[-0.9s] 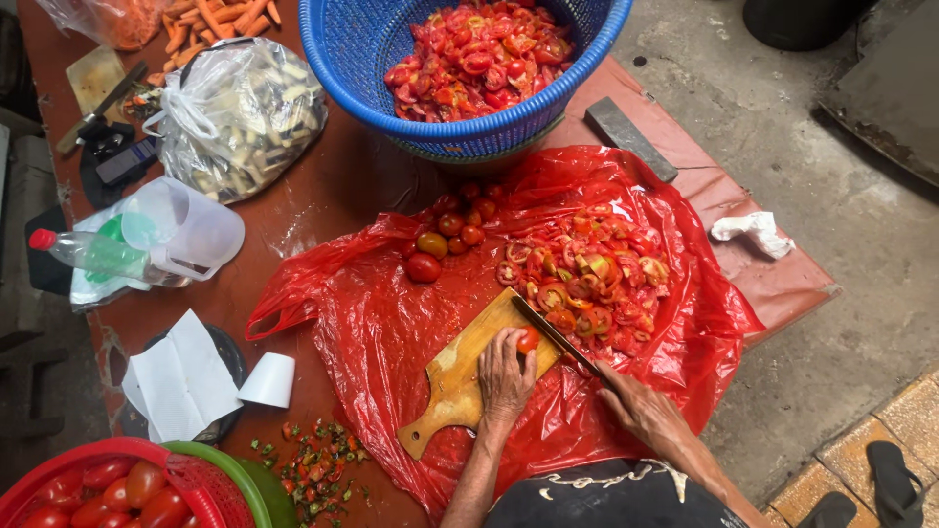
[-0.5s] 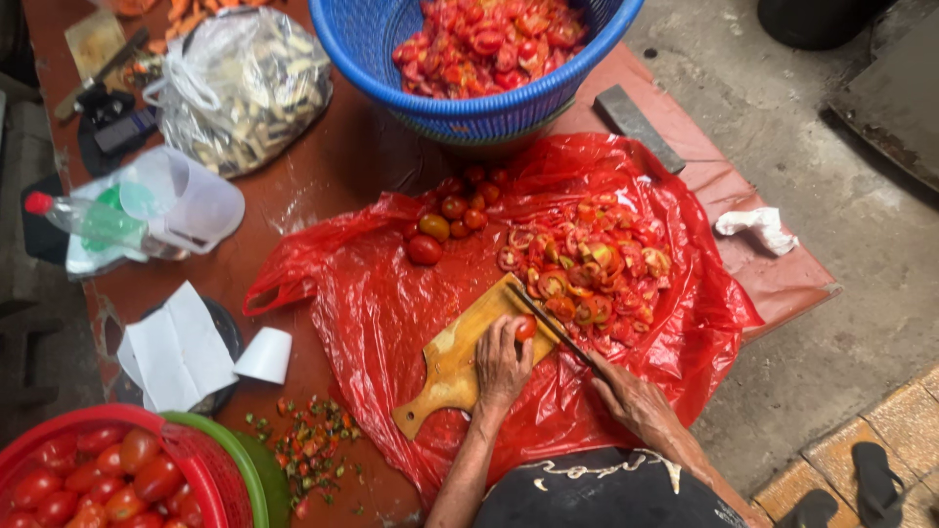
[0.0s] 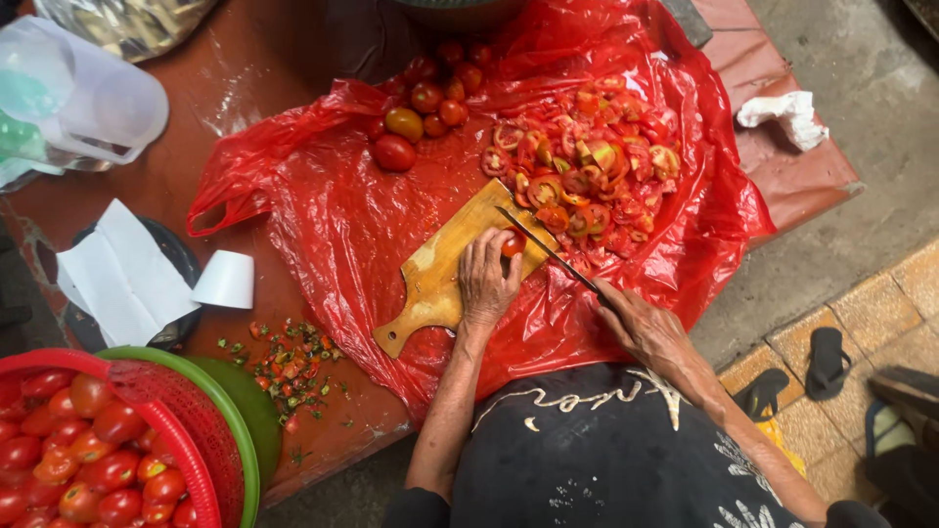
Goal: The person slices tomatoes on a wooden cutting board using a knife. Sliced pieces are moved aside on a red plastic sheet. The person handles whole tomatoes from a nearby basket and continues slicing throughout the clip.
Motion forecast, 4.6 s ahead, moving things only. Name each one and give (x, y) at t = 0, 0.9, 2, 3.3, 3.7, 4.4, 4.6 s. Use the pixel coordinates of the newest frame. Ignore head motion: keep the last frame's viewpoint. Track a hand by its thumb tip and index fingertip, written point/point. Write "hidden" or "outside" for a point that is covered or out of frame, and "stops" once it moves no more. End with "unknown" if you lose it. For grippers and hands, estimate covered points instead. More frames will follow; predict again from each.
kitchen knife: (555, 254) (555, 246) (575, 251) (563, 262) (564, 263) (553, 260) (516, 236)
right hand: (604, 312)/(599, 279) (613, 299)/(605, 264) (628, 305)/(620, 269) (619, 314)/(607, 279) (618, 309)/(607, 277) (604, 309)/(593, 276) (574, 292)/(565, 261)

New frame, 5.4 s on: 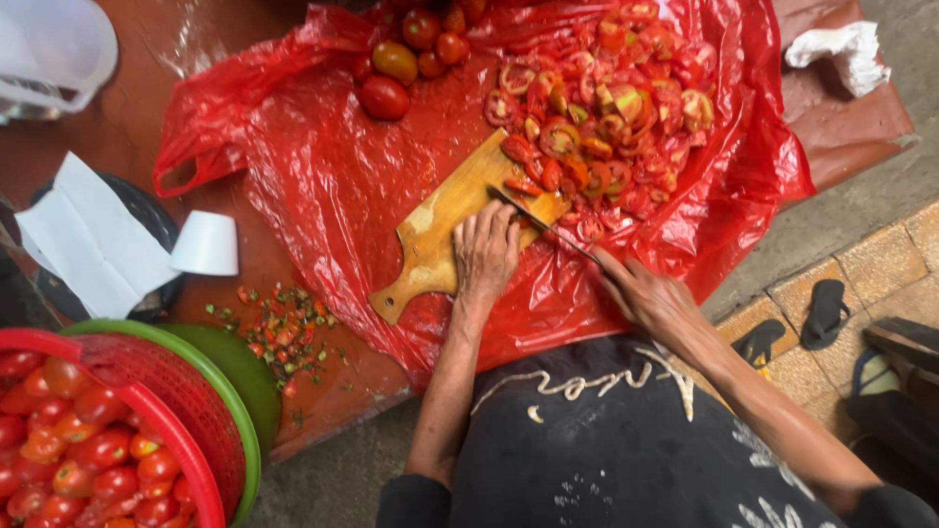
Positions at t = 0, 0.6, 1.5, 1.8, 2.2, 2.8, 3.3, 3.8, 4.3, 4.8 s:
kitchen knife: (549, 230) (561, 226) (555, 211) (553, 241) (526, 224) (586, 196) (559, 204) (542, 231) (552, 219) (561, 205)
large oval red tomato: (383, 97) (383, 97) (383, 97) (383, 97) (383, 97) (383, 97) (383, 97) (405, 104) (508, 220) (533, 216)
left hand: (514, 229)/(508, 209) (521, 222)/(505, 206) (504, 220)/(505, 199) (517, 229)/(503, 208) (511, 228)/(502, 209) (440, 243)/(431, 237) (282, 362)/(254, 354) (422, 105)/(372, 79) (486, 219)/(481, 179) (523, 216)/(497, 191)
right hand: (604, 283)/(596, 248) (616, 287)/(607, 254) (605, 273)/(600, 233) (601, 304)/(598, 263) (574, 280)/(569, 243) (626, 263)/(623, 230) (606, 261)/(600, 224) (602, 282)/(593, 243) (597, 265)/(590, 228) (610, 263)/(607, 226)

